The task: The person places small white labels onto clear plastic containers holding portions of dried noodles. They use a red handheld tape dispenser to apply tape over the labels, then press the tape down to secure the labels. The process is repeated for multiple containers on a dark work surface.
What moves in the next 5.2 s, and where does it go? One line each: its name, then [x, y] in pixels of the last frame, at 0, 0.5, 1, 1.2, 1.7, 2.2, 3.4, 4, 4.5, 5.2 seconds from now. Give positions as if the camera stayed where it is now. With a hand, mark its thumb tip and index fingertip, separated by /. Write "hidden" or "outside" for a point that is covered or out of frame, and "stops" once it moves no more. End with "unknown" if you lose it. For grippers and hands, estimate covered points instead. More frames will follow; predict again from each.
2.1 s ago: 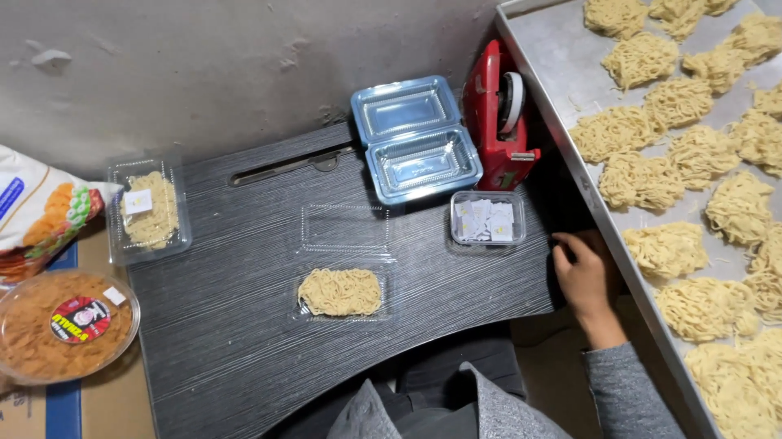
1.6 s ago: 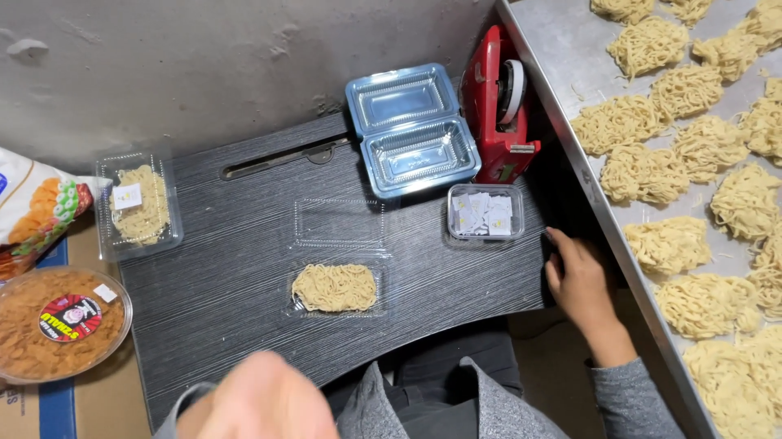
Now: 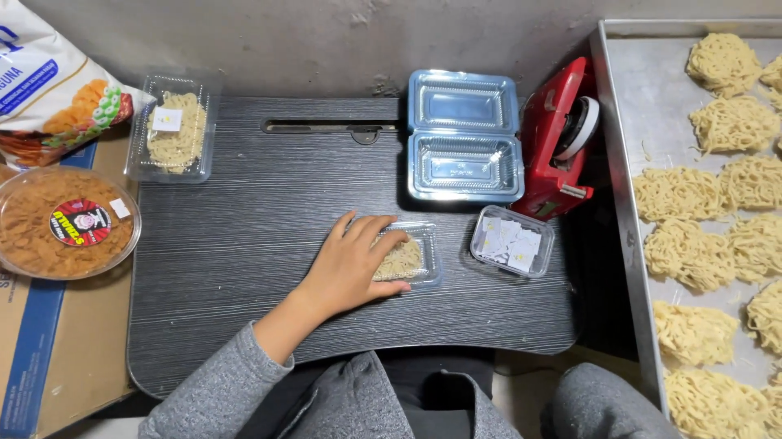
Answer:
clear plastic clamshell container of noodles: [393, 256] [400, 254] [400, 253] [399, 254] [401, 257] [403, 257] [408, 259] [406, 258] [421, 256] [469, 256]
left hand: [405, 289]/[404, 239] [415, 287]/[411, 243] [414, 285]/[412, 244] [414, 286]/[412, 245] [413, 288]/[412, 247] [416, 288]/[412, 247] [417, 289]/[412, 247] [415, 289]/[411, 247] [432, 298]/[441, 236] [569, 139]/[558, 130]

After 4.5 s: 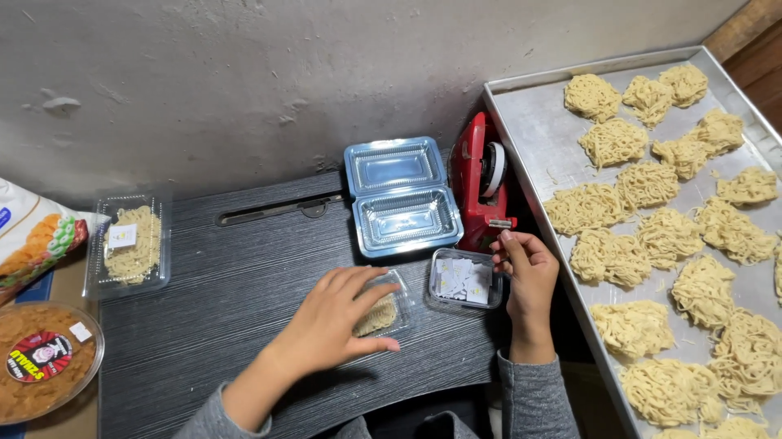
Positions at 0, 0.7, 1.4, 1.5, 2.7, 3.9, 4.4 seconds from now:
clear plastic clamshell container of noodles: [373, 310] [408, 302] [408, 302] [408, 302] [408, 302] [361, 316] [343, 321]
short strip of tape: hidden hidden hidden hidden hidden [448, 306] [418, 317]
left hand: [399, 344]/[396, 284] [490, 176]/[480, 170] [500, 167]/[495, 167] [500, 164]/[496, 165] [501, 167]/[497, 169] [378, 356]/[378, 282] [396, 347]/[382, 286]
right hand: [505, 232]/[501, 237] [497, 235]/[495, 237] [502, 230]/[498, 234] [501, 230]/[498, 233] [494, 229]/[493, 229] [445, 316]/[450, 288] [416, 331]/[429, 316]

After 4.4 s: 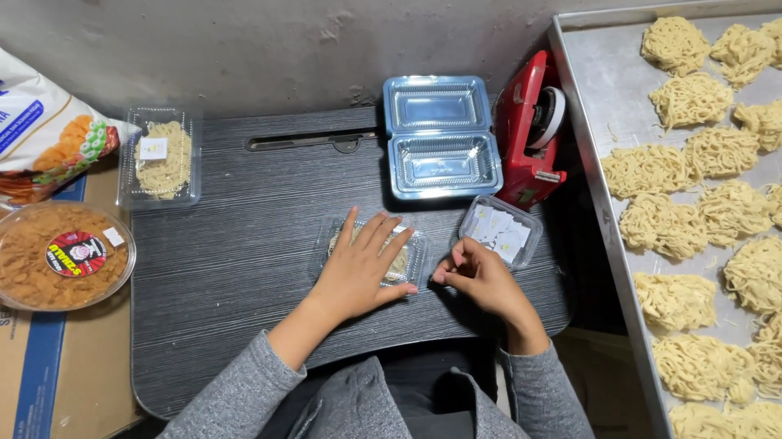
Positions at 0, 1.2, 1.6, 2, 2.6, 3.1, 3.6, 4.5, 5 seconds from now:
short strip of tape: [442, 267] [429, 260] [427, 258] [428, 260] [432, 265] [423, 279] [421, 281] [423, 276] [427, 277]
left hand: [417, 292]/[410, 231] [405, 296]/[419, 234] [412, 288]/[419, 235] [416, 296]/[422, 235] [410, 310]/[428, 235] [417, 310]/[426, 233] [415, 308]/[426, 233] [418, 311]/[426, 236] [391, 312]/[401, 227]
right hand: [438, 281]/[454, 267] [428, 280]/[429, 257] [428, 277]/[427, 255] [427, 279]/[430, 258] [433, 282]/[435, 263] [437, 302]/[427, 281] [432, 304]/[426, 281] [428, 277]/[425, 284] [437, 279]/[426, 283]

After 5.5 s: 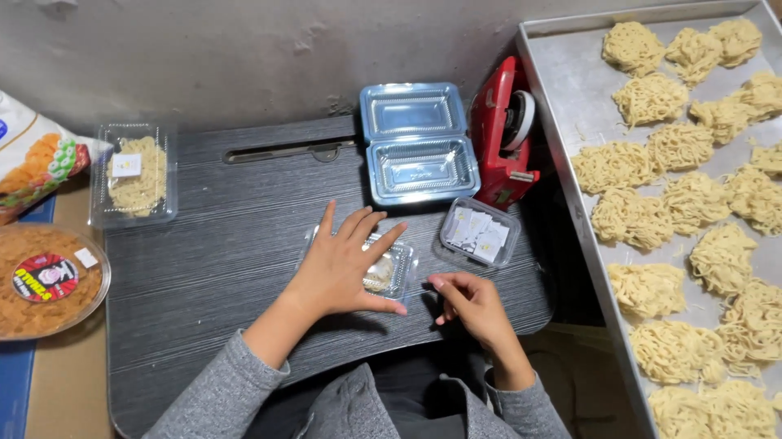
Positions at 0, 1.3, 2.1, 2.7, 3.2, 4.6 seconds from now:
left hand: [407, 311]/[406, 226] [542, 161]/[528, 163] [502, 161]/[499, 155] [503, 184]/[506, 157] [503, 183]/[504, 164] [504, 181]/[506, 165]
right hand: [438, 281]/[432, 276] [532, 188]/[519, 183] [521, 187]/[517, 189] [516, 196]/[512, 202] [512, 184]/[510, 202] [513, 177]/[511, 199]

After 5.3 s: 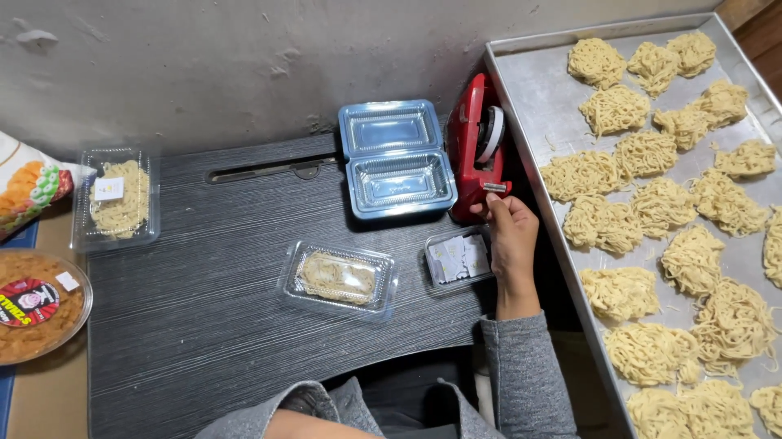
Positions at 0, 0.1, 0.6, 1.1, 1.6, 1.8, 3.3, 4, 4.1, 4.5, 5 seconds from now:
short strip of tape: hidden hidden hidden hidden hidden hidden [485, 204] [487, 194] [488, 194] [486, 207] [404, 237]
left hand: [533, 416]/[558, 408] [531, 390]/[553, 387] [470, 197]/[482, 173] [467, 197]/[479, 174] [466, 195]/[479, 174] [466, 195]/[479, 174] [484, 209]/[479, 209] [478, 196]/[486, 175] [477, 196]/[485, 176] [479, 200]/[475, 161] [394, 240]/[399, 228]
right hand: [490, 195]/[492, 216] [490, 196]/[492, 216] [487, 202]/[477, 214] [491, 195]/[477, 200] [510, 192]/[491, 198] [514, 196]/[486, 201] [491, 207]/[485, 202] [487, 190]/[482, 195] [487, 192]/[483, 197] [484, 211]/[477, 217] [412, 246]/[411, 237]

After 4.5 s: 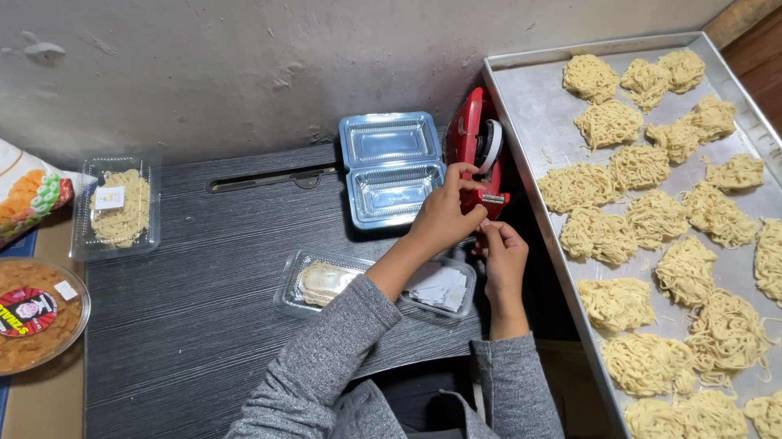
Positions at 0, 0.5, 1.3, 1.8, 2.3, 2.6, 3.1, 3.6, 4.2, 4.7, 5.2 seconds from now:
clear plastic clamshell container of noodles: [329, 284] [329, 284] [329, 284] [329, 284] [329, 284] [329, 284] [329, 284] [329, 294] [340, 290] [345, 288] [351, 287]
short strip of tape: [486, 218] [407, 249] [282, 250] [278, 258] [271, 259] [278, 267] [276, 270] hidden hidden hidden hidden
left hand: [481, 212]/[477, 174] [398, 253]/[403, 240] [268, 251]/[272, 246] [269, 256]/[276, 251] [266, 267]/[267, 255] [271, 275]/[275, 267] [270, 276]/[276, 270] [276, 275]/[280, 270] [291, 278]/[295, 273] [294, 283]/[297, 273] [297, 278]/[306, 275]
right hand: [484, 222]/[478, 228] [415, 258]/[414, 248] [299, 258]/[299, 251] [288, 259]/[288, 260] [288, 268]/[291, 273] [282, 274]/[292, 278] [278, 277]/[294, 278] [281, 276]/[295, 275] [294, 282]/[307, 281] [297, 281]/[311, 279] [299, 281]/[316, 275]

